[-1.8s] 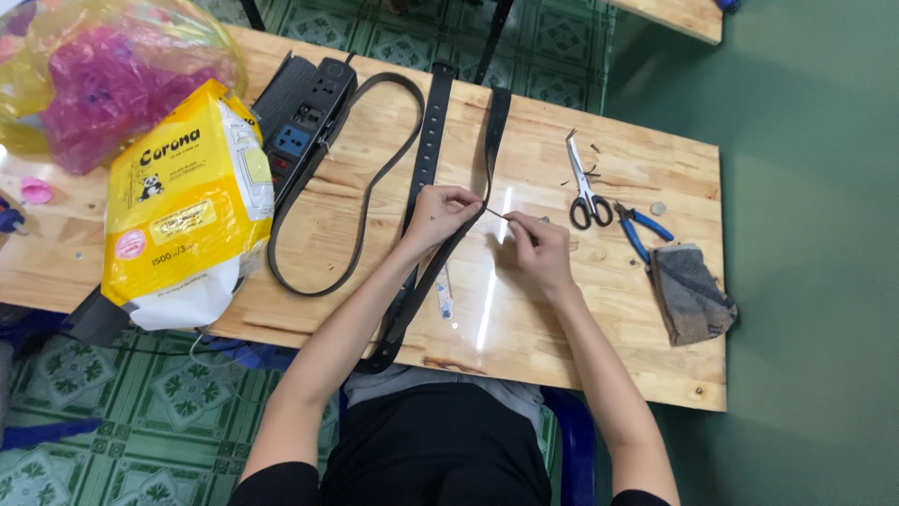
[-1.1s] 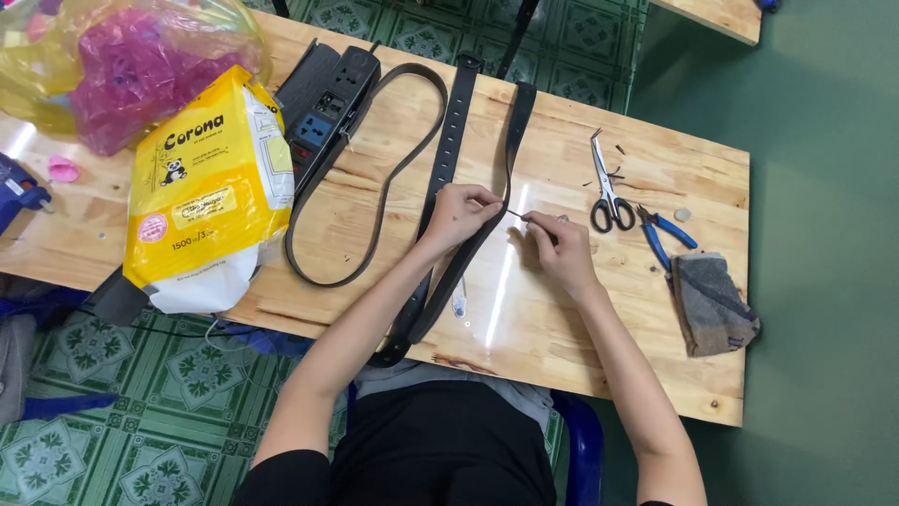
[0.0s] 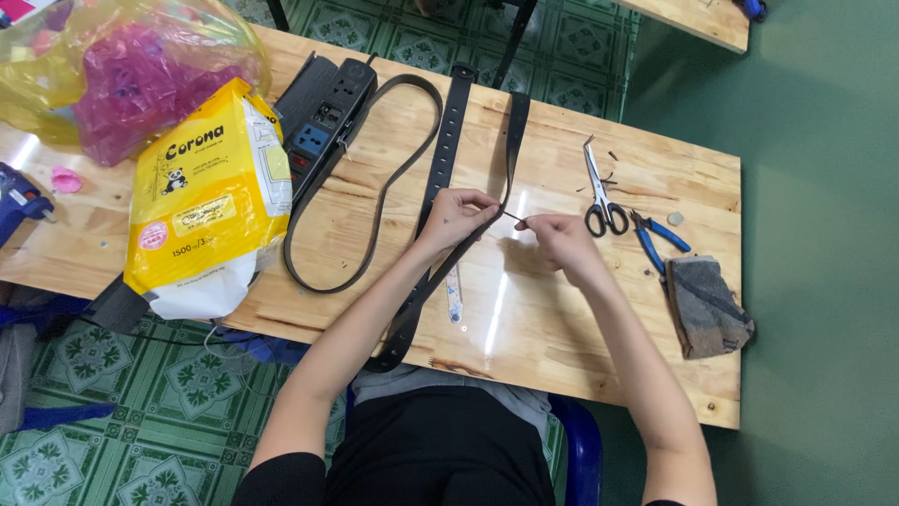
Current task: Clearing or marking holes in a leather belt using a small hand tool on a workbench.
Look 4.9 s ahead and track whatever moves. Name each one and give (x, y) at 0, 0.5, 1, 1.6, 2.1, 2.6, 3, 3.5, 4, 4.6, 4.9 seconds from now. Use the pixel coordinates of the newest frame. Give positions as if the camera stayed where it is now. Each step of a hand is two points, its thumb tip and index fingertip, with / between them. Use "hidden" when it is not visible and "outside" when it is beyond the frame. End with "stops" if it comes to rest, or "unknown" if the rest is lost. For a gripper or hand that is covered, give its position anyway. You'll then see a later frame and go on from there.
black leather belt with small holes: (501, 209) (510, 211) (518, 218) (524, 219) (521, 222) (517, 226) (519, 229) (522, 231) (527, 231) stops
small green-handled screwdriver: (525, 222) (531, 220) (528, 221) (539, 224) (538, 231) (534, 238) (535, 238) (536, 238) (541, 238) (541, 245) hidden
left hand: (497, 208)/(498, 200) (504, 212)/(497, 190) (492, 198)/(501, 201) (513, 221)/(515, 211) (515, 239)/(516, 211) (495, 193)/(520, 221) (513, 217)/(524, 221) (522, 228)/(530, 221) (524, 232)/(536, 218) (521, 220)/(538, 223) (534, 239)/(543, 233)
right hand: (529, 221)/(519, 227) (517, 216)/(511, 210) (529, 222)/(520, 215) (535, 221)/(526, 211) (520, 228)/(525, 218) (513, 237)/(519, 236) (521, 262)/(524, 238) (522, 245)/(528, 241) (525, 243)/(530, 241) (555, 218)/(535, 244) (544, 220)/(539, 251)

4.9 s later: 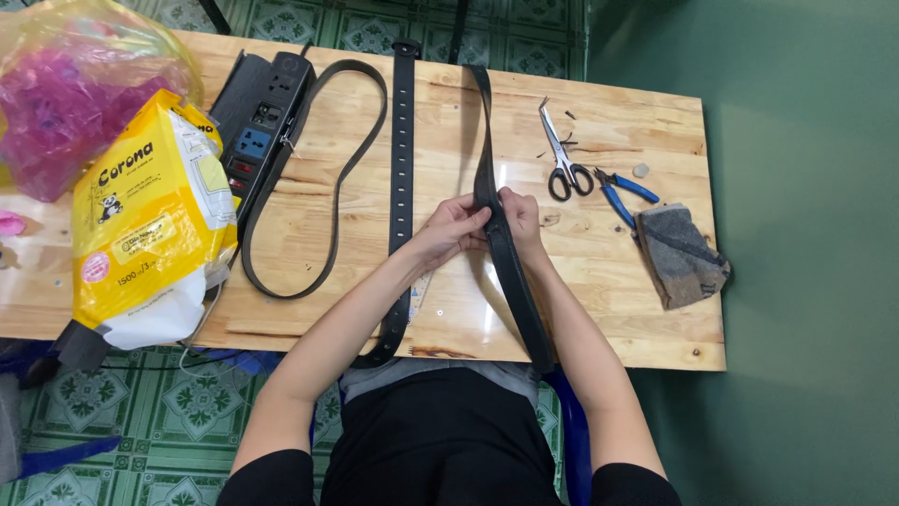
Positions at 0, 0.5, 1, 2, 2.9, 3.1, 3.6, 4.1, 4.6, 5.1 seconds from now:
left hand: (492, 210)/(502, 202) (498, 215)/(505, 207) (501, 221)/(510, 212) (481, 193)/(487, 182) (484, 203)/(488, 179) (480, 201)/(488, 180) (479, 204)/(487, 186) (475, 209)/(484, 180) (476, 201)/(495, 188) (493, 225)/(495, 212)
right hand: (504, 189)/(504, 222) (499, 188)/(507, 225) (497, 190)/(511, 227) (492, 202)/(492, 203) (488, 207)/(482, 199) (496, 199)/(489, 202) (494, 207)/(492, 234) (487, 209)/(488, 205) (495, 212)/(493, 231) (493, 225)/(507, 245)

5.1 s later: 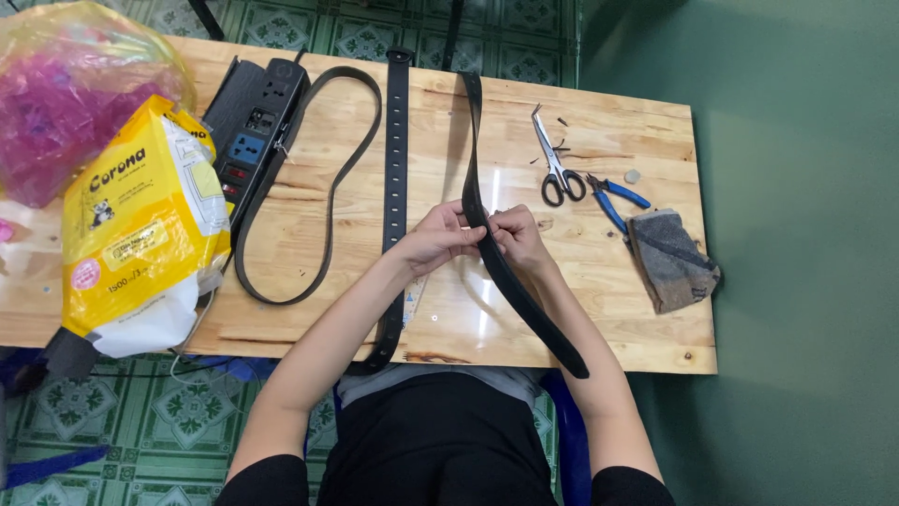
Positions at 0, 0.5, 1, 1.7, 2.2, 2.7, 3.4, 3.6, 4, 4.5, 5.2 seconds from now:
black leather belt with small holes: (478, 219) (467, 212) (463, 211) (458, 193) (470, 201) (470, 206) (470, 208) (470, 206) (467, 204) stops
small green-handled screwdriver: (512, 225) (516, 226) (516, 195) (512, 200) (505, 209) (503, 229) (504, 229) (503, 229) (493, 226) (493, 217) (495, 219)
left hand: (489, 230)/(490, 216) (480, 220)/(479, 202) (477, 218)/(479, 203) (472, 197)/(463, 164) (480, 215)/(473, 198) (481, 215)/(469, 201) (481, 215)/(470, 201) (480, 215)/(468, 201) (473, 213)/(469, 202) (474, 213)/(470, 204) (470, 202)/(478, 186)
right hand: (488, 229)/(502, 249) (488, 227)/(521, 232) (512, 197)/(511, 186) (503, 196)/(501, 186) (492, 207)/(492, 201) (493, 219)/(482, 195) (490, 217)/(480, 194) (489, 217)/(479, 195) (481, 215)/(476, 192) (479, 213)/(472, 189) (486, 223)/(486, 214)

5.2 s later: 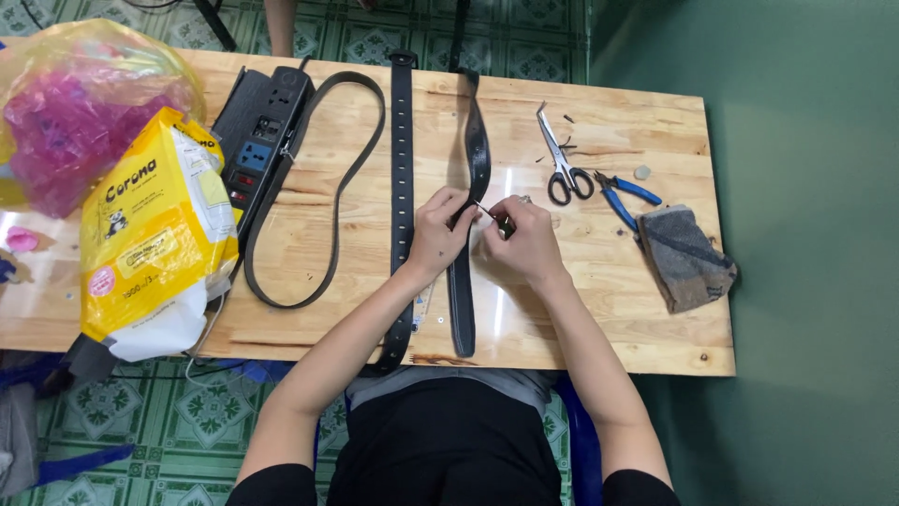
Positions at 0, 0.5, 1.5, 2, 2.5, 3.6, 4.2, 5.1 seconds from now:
left hand: (474, 205)/(481, 189) (458, 188)/(471, 186) (462, 193)/(469, 191) (461, 193)/(469, 193) (458, 194)/(462, 183) (467, 199)/(467, 186) (467, 197)/(466, 188) (462, 193)/(469, 186)
right hand: (490, 226)/(490, 217) (496, 208)/(485, 203) (487, 208)/(478, 201) (485, 213)/(487, 211) (480, 208)/(479, 210) (488, 208)/(478, 212) (484, 209)/(484, 209) (487, 212)/(485, 207)

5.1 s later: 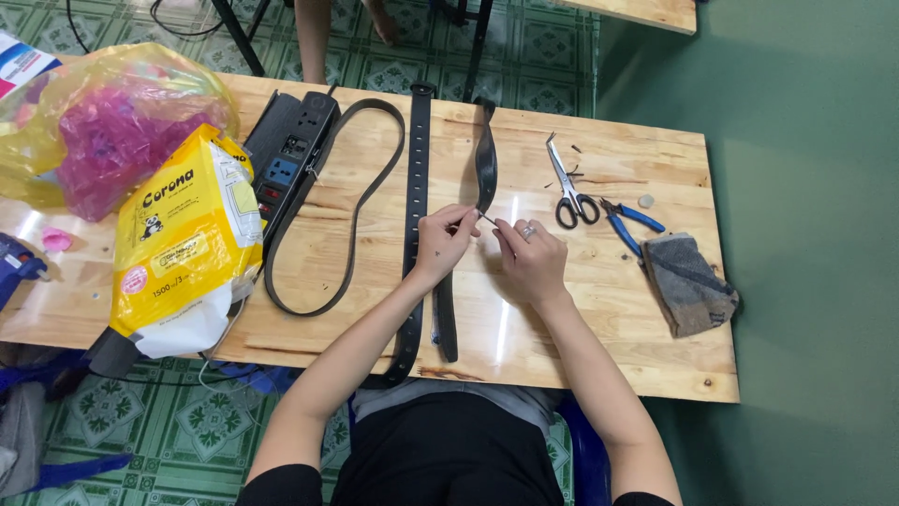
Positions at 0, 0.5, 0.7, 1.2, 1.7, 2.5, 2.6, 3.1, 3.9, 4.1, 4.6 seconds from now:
left hand: (474, 212)/(481, 205) (473, 215)/(482, 207) (471, 212)/(476, 199) (471, 217)/(477, 206) (461, 207)/(465, 195) (456, 206)/(462, 193) (455, 204)/(461, 193) (463, 209)/(469, 196) (461, 215)/(464, 199) stops
right hand: (498, 229)/(496, 225) (495, 229)/(489, 221) (493, 230)/(496, 227) (497, 229)/(490, 229) (493, 230)/(497, 223) (488, 232)/(496, 221) (491, 230)/(497, 225) (500, 228)/(495, 242) (491, 232)/(495, 228) (489, 235)/(493, 235) (490, 231)/(489, 252)

